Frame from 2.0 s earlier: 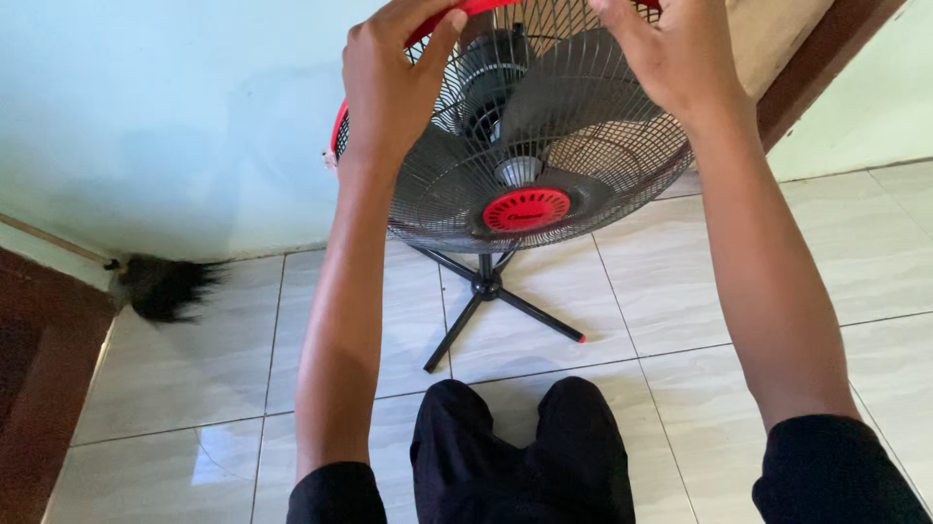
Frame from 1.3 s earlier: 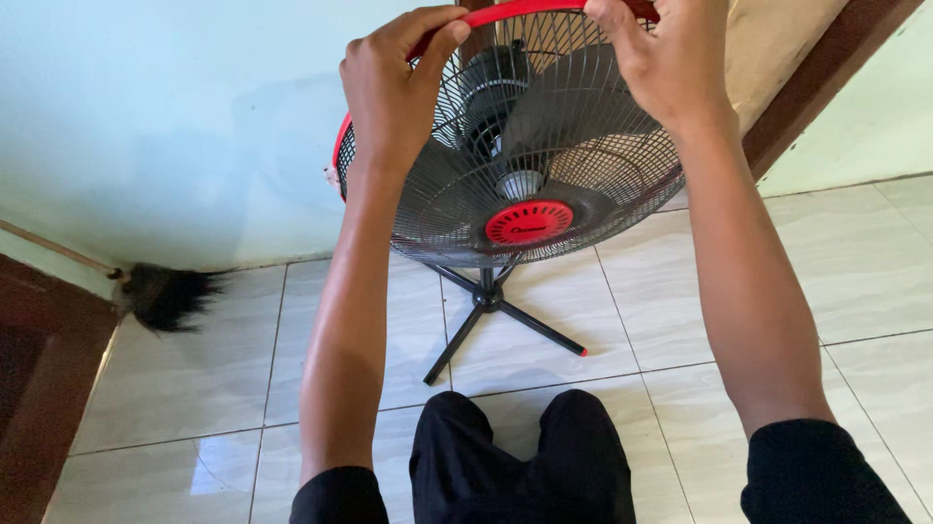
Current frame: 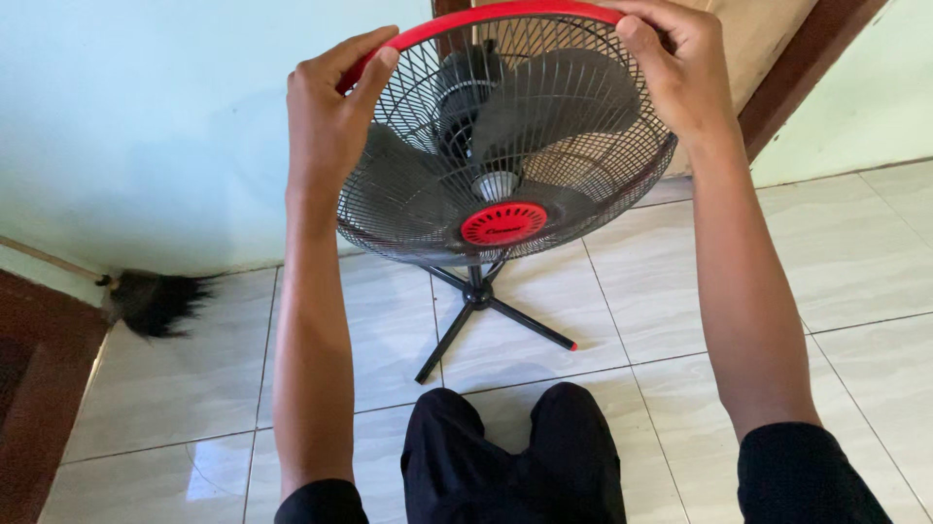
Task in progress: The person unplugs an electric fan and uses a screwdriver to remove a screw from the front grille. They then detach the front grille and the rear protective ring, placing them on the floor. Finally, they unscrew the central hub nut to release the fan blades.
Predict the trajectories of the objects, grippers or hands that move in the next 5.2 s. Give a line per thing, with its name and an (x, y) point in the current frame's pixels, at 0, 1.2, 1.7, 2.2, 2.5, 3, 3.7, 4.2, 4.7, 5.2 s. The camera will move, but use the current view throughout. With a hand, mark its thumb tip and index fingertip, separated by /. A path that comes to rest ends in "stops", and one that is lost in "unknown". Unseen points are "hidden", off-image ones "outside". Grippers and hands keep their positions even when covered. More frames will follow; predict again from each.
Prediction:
left hand: (391, 51)/(387, 31) (314, 115)/(325, 101) (295, 129)/(323, 113) (318, 197)/(283, 166) (338, 218)/(330, 195) (340, 218)/(333, 194) (352, 225)/(342, 201) stops
right hand: (620, 21)/(606, 10) (663, 36)/(642, 28) (664, 38)/(646, 35) (678, 51)/(649, 47) (684, 67)/(650, 61) (686, 75)/(657, 68) (690, 98)/(658, 84) (673, 132)/(641, 118) (662, 141)/(637, 131) (654, 150)/(625, 138)

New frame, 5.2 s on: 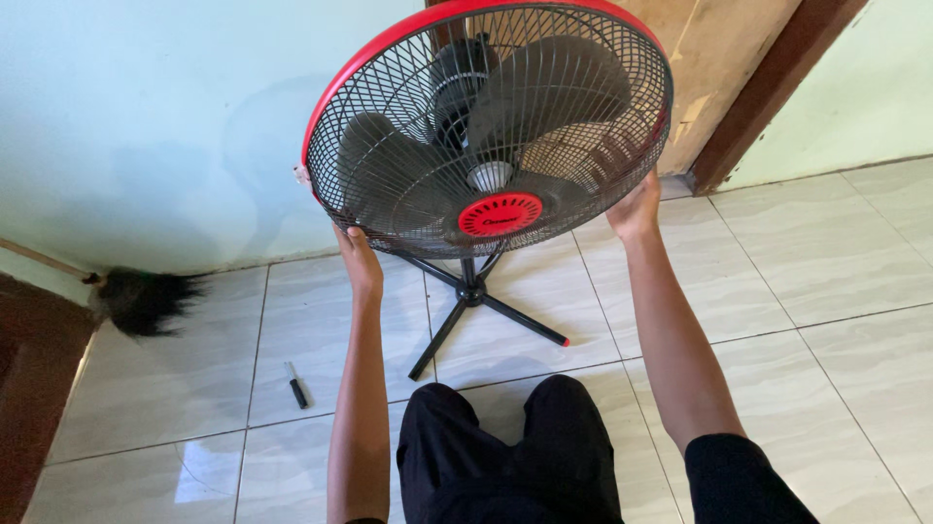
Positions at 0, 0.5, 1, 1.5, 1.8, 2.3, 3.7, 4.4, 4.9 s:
black wire front grille with red cap: (493, 150) (490, 151) (495, 150) (495, 154) (494, 155) (497, 153) (487, 148) (489, 185) (546, 256)
left hand: (350, 229)/(337, 204) (348, 230)/(336, 206) (351, 229)/(337, 205) (352, 233)/(342, 208) (352, 234)/(343, 208) (351, 235)/(340, 207) (348, 218)/(313, 200) (360, 240)/(335, 218) (424, 292)/(403, 270)
right hand: (647, 153)/(619, 141) (610, 181)/(586, 170) (598, 192)/(575, 180) (590, 201)/(566, 188) (578, 208)/(562, 195) (565, 216)/(549, 201) (601, 202)/(581, 184) (622, 225)/(609, 211) (672, 289)/(659, 275)

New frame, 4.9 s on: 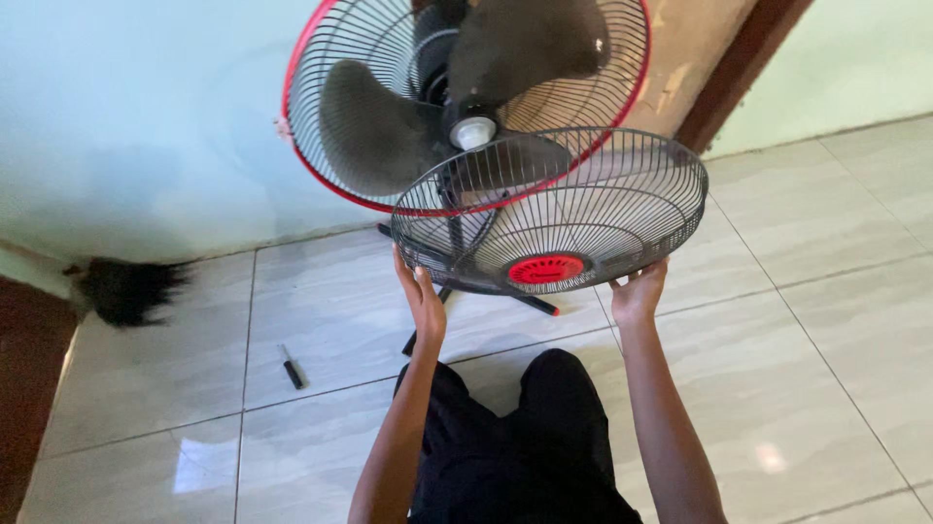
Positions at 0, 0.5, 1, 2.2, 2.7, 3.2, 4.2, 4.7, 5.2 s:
black wire front grille with red cap: (548, 226) (869, 240) outside outside (616, 284) stops
red plastic rim ring: (465, 76) (465, 76) (465, 76) (465, 76) (465, 76) (465, 76) (465, 76) (415, 57) (424, 60)
left hand: (420, 266)/(396, 244) (600, 294)/(582, 261) (755, 339)/(734, 302) (778, 351)/(778, 335) (676, 281)/(675, 265) (500, 256)/(509, 240) (265, 87)/(216, 51) outside outside
right hand: (669, 256)/(654, 242) (858, 416)/(855, 402) (932, 513)/outside (922, 448)/(910, 458) (796, 327)/(779, 316) (616, 234)/(591, 221) (266, 44)/outside outside outside

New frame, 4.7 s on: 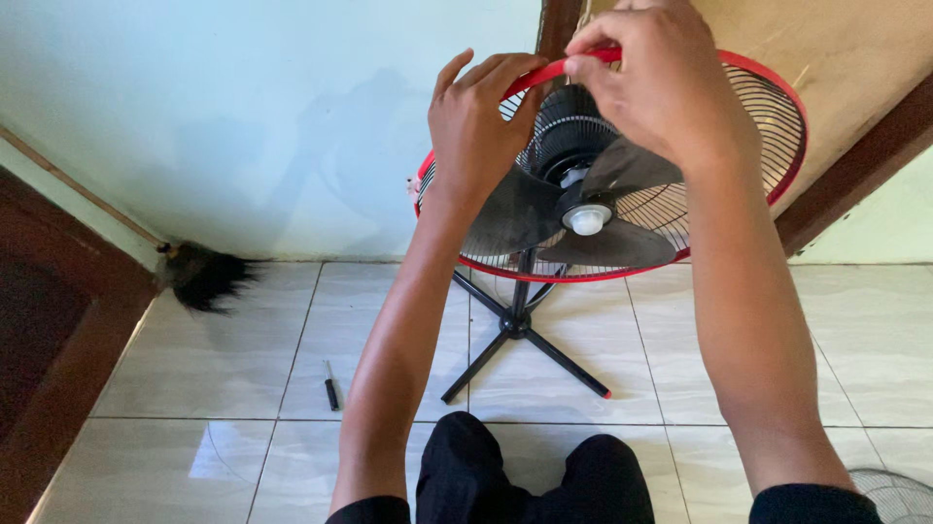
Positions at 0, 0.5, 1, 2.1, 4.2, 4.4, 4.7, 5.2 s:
left hand: (540, 81)/(540, 63) (556, 75)/(554, 54) (554, 66)/(551, 52) (598, 46)/(598, 33) (442, 128)/(443, 112) (441, 131)/(444, 121) stops
right hand: (570, 64)/(584, 58) (589, 55)/(595, 46) (574, 65)/(589, 41) (628, 47)/(632, 27) (629, 60)/(635, 44) (635, 60)/(655, 50) (662, 56)/(683, 67) (646, 46)/(656, 38)

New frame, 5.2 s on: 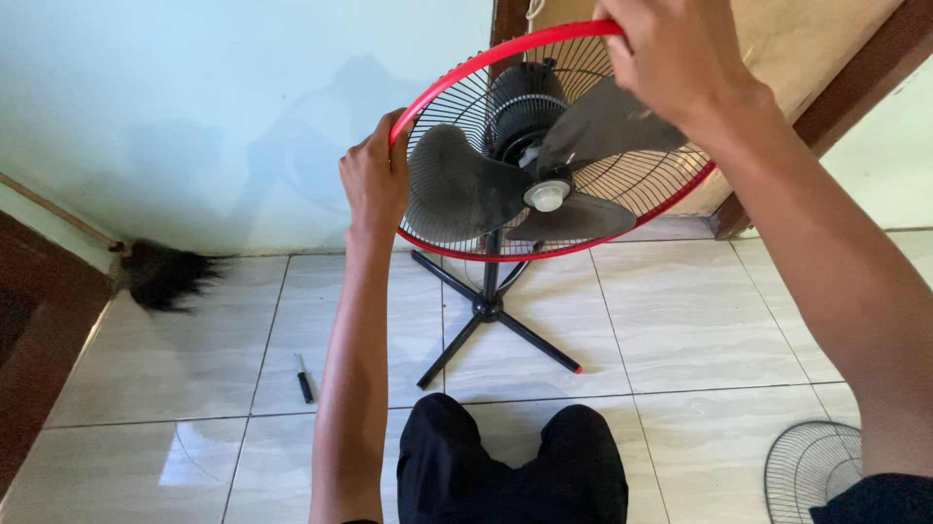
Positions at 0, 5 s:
red plastic rim ring: (566, 140) (580, 181)
right hand: (594, 26)/(602, 18) (729, 70)/(728, 70)

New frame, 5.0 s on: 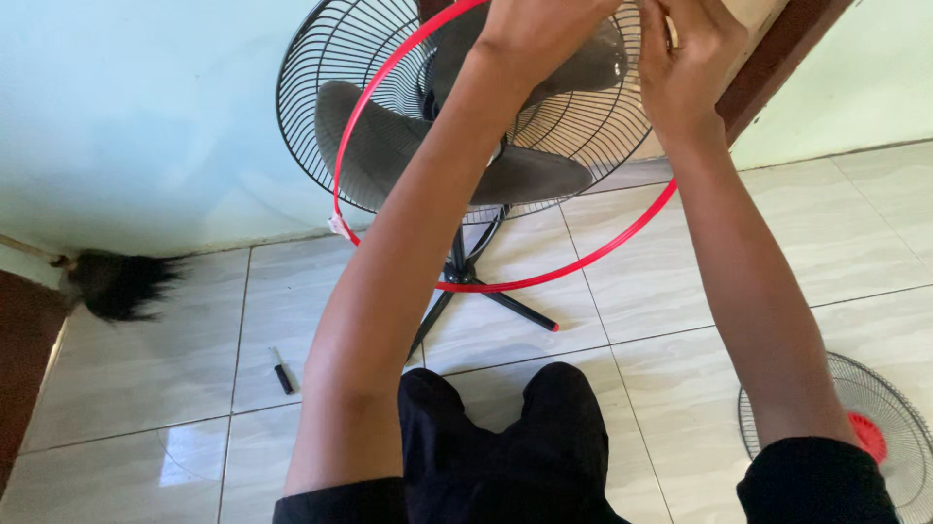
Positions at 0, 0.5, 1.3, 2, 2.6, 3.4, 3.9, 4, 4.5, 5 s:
red plastic rim ring: (518, 134) (542, 114) (532, 275) (797, 416) outside outside outside outside outside hidden
right hand: outside (729, 67)/(722, 45) (712, 293)/(700, 297) outside outside outside outside outside outside (682, 280)/(633, 275)

